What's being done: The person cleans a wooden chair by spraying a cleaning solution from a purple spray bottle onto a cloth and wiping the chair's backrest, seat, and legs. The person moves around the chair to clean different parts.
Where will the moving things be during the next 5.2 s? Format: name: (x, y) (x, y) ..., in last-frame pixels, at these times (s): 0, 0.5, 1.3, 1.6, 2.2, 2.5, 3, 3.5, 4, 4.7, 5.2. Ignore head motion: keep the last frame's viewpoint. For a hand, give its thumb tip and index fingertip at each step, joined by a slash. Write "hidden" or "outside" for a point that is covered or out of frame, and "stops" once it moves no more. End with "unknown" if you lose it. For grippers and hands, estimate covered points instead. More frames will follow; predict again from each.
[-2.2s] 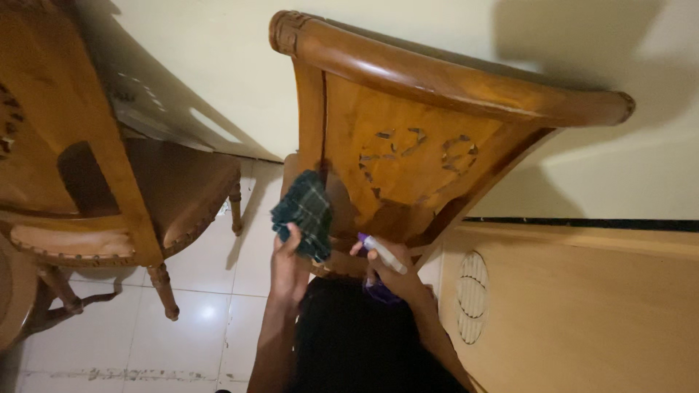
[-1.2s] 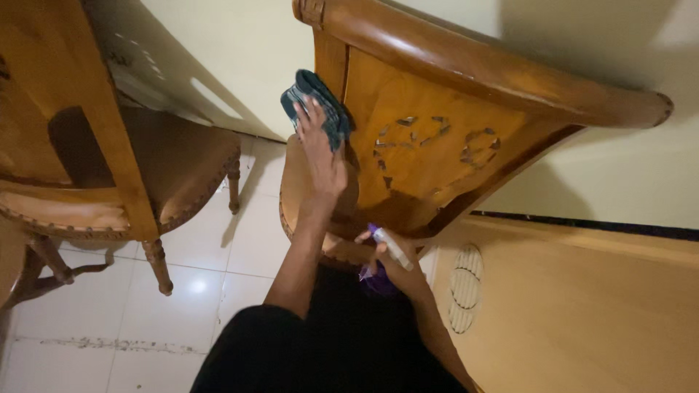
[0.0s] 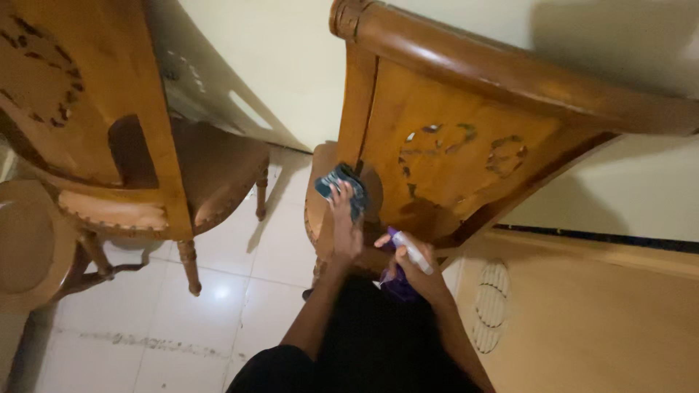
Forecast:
dark green plaid cloth: (343, 189) (336, 189) (329, 205) (322, 155) (316, 163) (316, 215) (334, 213) (362, 203) (366, 214) (358, 194) (355, 234)
purple spray bottle: (402, 270) (398, 280) (400, 286) (401, 290) (394, 289) (394, 290) (396, 291) (413, 287) stops
left hand: (361, 211)/(345, 183) (355, 209)/(336, 182) (339, 223)/(327, 195) (328, 169)/(326, 159) (316, 170)/(324, 178) (316, 216)/(313, 207) (344, 239)/(340, 218) (366, 207)/(369, 211) (369, 218)/(367, 219) (355, 191)/(362, 192) (343, 239)/(347, 223)
right hand: (398, 247)/(381, 245) (387, 257)/(372, 259) (394, 266)/(377, 262) (398, 266)/(383, 261) (391, 264)/(374, 261) (389, 266)/(374, 262) (396, 270)/(379, 260) (416, 264)/(399, 256) (418, 264)/(402, 252) (428, 262)/(411, 246) (412, 263)/(396, 260)

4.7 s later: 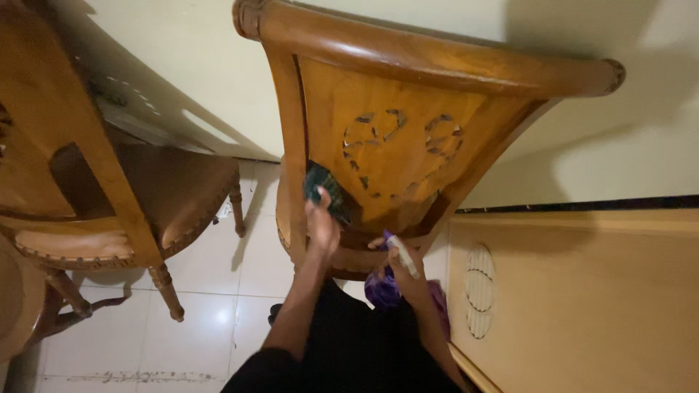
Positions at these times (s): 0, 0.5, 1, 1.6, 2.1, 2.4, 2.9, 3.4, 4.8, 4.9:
dark green plaid cloth: (324, 190) (321, 230) (319, 221) (331, 213) (332, 217) (332, 195) (396, 219) (404, 185) (476, 150) (470, 167)
purple spray bottle: (388, 273) (384, 274) (391, 278) (396, 276) (394, 276) (413, 279) (451, 277) (490, 273) (515, 244) (517, 242)
left hand: (321, 187)/(330, 187) (308, 235)/(313, 220) (316, 226)/(313, 211) (339, 226)/(337, 228) (341, 233)/(341, 240) (351, 217)/(342, 202) (416, 240)/(409, 212) (430, 203)/(422, 176) (469, 177)/(504, 145) (464, 190)/(494, 162)
right hand: (394, 249)/(379, 236) (377, 252)/(364, 251) (383, 256)/(370, 255) (393, 251)/(380, 249) (390, 253)/(377, 252) (411, 253)/(399, 250) (446, 252)/(429, 250) (486, 252)/(465, 245) (532, 223)/(499, 216) (536, 221)/(503, 212)

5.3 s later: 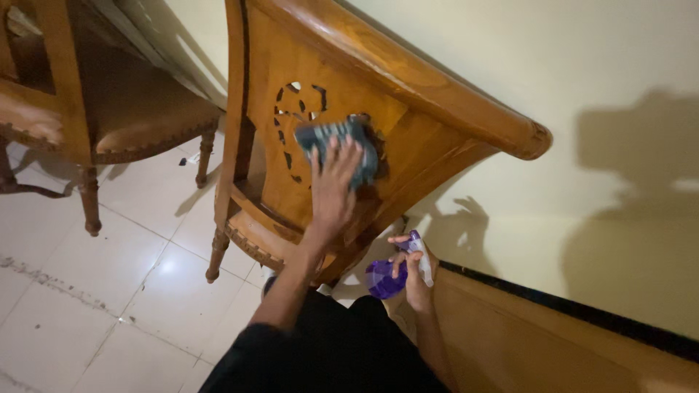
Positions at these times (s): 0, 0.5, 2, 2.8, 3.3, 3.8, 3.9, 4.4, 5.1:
dark green plaid cloth: (337, 150) (317, 200) (291, 261) (274, 212) (266, 207) (245, 195) (257, 207) (254, 213) (284, 249)
purple spray bottle: (398, 269) (380, 273) (358, 299) (342, 293) (332, 281) (331, 271) (330, 275) (341, 280) (333, 287)
left hand: (339, 180)/(358, 143) (329, 226)/(332, 194) (281, 268)/(287, 250) (291, 230)/(272, 205) (280, 219)/(261, 206) (262, 199)/(244, 188) (273, 213)/(252, 204) (255, 219)/(253, 222) (285, 258)/(299, 256)
right hand: (420, 253)/(400, 239) (388, 254)/(370, 244) (334, 274)/(330, 278) (326, 273)/(322, 279) (319, 260)/(315, 266) (316, 247)/(313, 255) (314, 251)/(310, 259) (331, 252)/(324, 261) (310, 262)/(310, 272)

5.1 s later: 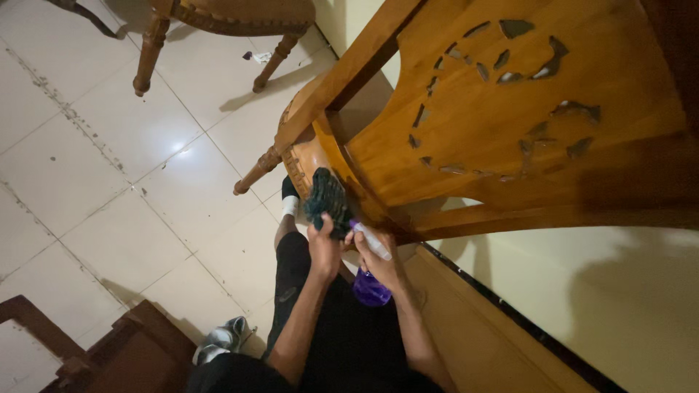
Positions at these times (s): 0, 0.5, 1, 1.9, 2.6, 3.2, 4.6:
dark green plaid cloth: (328, 202) (335, 171) (367, 209) (419, 231) (353, 279) (315, 169) outside
purple spray bottle: (371, 270) (392, 286) (418, 296) (415, 343) (402, 356) (384, 289) (393, 25)
left hand: (326, 212)/(340, 216) (354, 197)/(340, 171) (374, 239)/(361, 211) (406, 256)/(435, 233) (335, 283)/(347, 264) (303, 175)/(316, 158) outside
right hand: (357, 233)/(349, 241) (395, 257)/(378, 256) (428, 263)/(410, 260) (443, 326)/(423, 314) (403, 326)/(379, 312) (382, 251)/(359, 243) outside

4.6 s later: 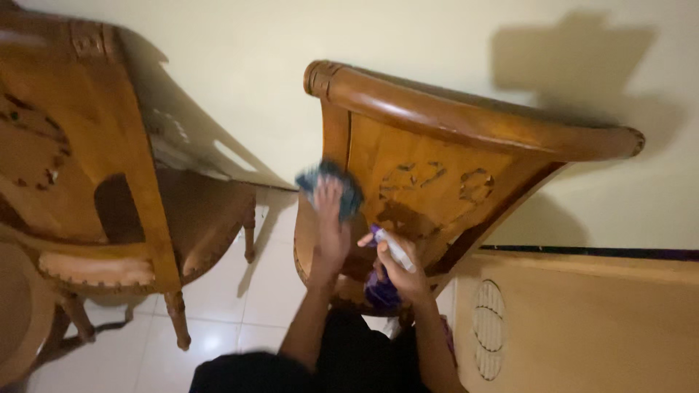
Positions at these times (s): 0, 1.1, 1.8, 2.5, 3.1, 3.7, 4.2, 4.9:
dark green plaid cloth: (330, 190) (325, 170) (307, 215) (324, 217) (319, 248) (337, 223) (327, 177) (317, 231)
left hand: (341, 216)/(337, 181) (329, 183)/(326, 162) (312, 220)/(316, 218) (326, 238)/(322, 219) (333, 275)/(326, 245) (342, 252)/(345, 222) (337, 211)/(332, 170) (326, 256)/(325, 227)
right hand: (378, 240)/(363, 243) (375, 241)/(361, 243) (379, 242)/(364, 245) (374, 247)/(359, 245) (392, 246)/(374, 245) (396, 251)/(380, 252) (394, 250)/(377, 249) (387, 248)/(371, 245)

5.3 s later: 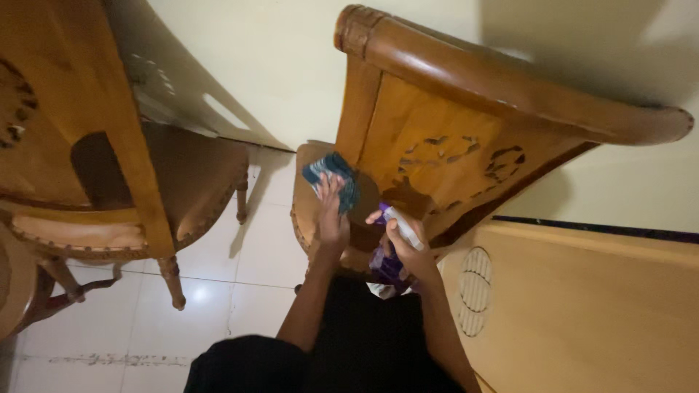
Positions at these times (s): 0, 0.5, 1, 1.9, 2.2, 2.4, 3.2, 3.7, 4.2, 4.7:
dark green plaid cloth: (331, 180) (336, 164) (318, 224) (317, 212) (319, 148) (311, 210) (346, 309) (307, 225) (326, 250) (322, 233)
purple spray bottle: (393, 247) (391, 245) (390, 254) (401, 270) (401, 292) (403, 294) (399, 368) (405, 363) (403, 336) (389, 331)
left hand: (342, 212)/(341, 179) (342, 192)/(340, 162) (334, 244)/(324, 221) (327, 234)/(311, 209) (325, 164)/(328, 157) (317, 217)/(311, 204) (334, 314)/(344, 294) (324, 239)/(322, 229) (335, 268)/(322, 248) (335, 250)/(319, 229)
right hand: (390, 222)/(372, 224) (388, 215)/(371, 219) (389, 228)/(372, 227) (402, 240)/(383, 240) (402, 266)/(384, 261) (401, 266)/(381, 265) (381, 337)/(370, 337) (399, 333)/(384, 331) (401, 312)/(385, 309) (385, 307)/(371, 302)

